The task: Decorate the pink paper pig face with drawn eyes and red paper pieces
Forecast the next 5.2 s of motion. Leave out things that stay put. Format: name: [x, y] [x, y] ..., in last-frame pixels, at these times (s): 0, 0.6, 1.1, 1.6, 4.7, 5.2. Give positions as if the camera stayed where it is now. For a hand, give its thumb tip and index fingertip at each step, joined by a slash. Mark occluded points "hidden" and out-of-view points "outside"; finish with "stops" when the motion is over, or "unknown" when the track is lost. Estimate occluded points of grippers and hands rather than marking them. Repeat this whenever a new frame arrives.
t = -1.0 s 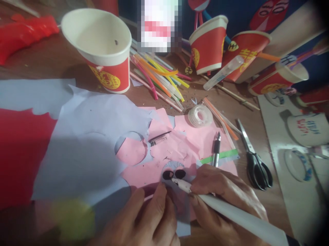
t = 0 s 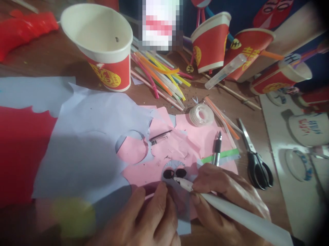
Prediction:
white marker pen: [235, 215] [235, 213] [234, 213] [234, 213] [253, 199] [240, 203]
right hand: [195, 188]/[199, 195] [199, 188]/[201, 197] [198, 187]/[199, 198] [200, 189]/[199, 200] [212, 182]/[215, 181] [205, 188]/[209, 189]

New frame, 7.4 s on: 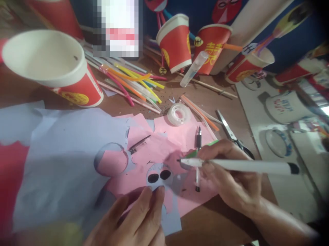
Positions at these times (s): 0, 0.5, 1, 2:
white marker pen: [239, 165] [236, 179] [231, 217] [217, 208]
left hand: [156, 228]/[155, 224] [165, 233]/[152, 217] [165, 223]/[154, 221] [158, 217]/[153, 224]
right hand: [201, 162]/[201, 160] [201, 175]/[204, 173] [192, 192]/[193, 202] [189, 188]/[187, 197]

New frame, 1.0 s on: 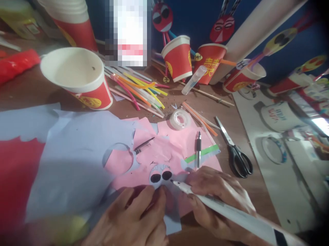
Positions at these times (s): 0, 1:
white marker pen: [229, 212] [216, 205]
left hand: [167, 221]/[156, 220] [161, 215]/[155, 222]

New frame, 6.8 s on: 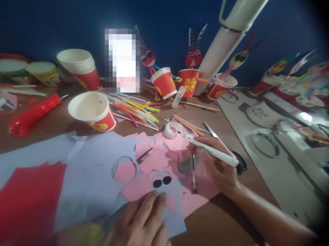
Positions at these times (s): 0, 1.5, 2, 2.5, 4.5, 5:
white marker pen: [213, 152] [202, 159] [229, 190] [222, 195] [208, 167] [193, 178]
black marker cap: hidden hidden [156, 206] [159, 205] [209, 140] [186, 151]
right hand: [199, 150]/[195, 142] [192, 159]/[188, 157] [224, 190]/[214, 191] [210, 206]/[208, 201] [196, 179]/[189, 175] [190, 178]/[182, 185]

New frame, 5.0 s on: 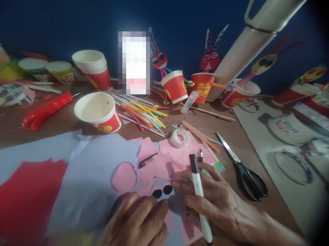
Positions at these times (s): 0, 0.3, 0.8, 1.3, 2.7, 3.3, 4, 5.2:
white marker pen: [200, 199] [201, 196] [213, 175] [219, 170] [227, 179] [205, 159] [215, 154] [234, 146]
black marker cap: [194, 164] [196, 163] [216, 145] [223, 142] [225, 142] [201, 122] [208, 123] [213, 125]
round pale paper face with black eyes: [162, 193] [162, 193] [162, 193] [162, 193] [173, 201] [177, 185] [179, 185] [172, 195]
left hand: [161, 224]/[163, 224] [160, 229]/[163, 234] [157, 207]/[159, 181] [160, 204]/[164, 181] [159, 186]/[164, 194] [164, 170]/[168, 175] [173, 168]/[165, 175] [164, 180]/[161, 191]
right hand: [197, 199]/[186, 205] [193, 199]/[181, 199] [201, 181]/[193, 175] [208, 176]/[200, 168] [209, 181]/[203, 175] [189, 168]/[184, 164] [193, 164]/[192, 158] [219, 144]/[201, 140]

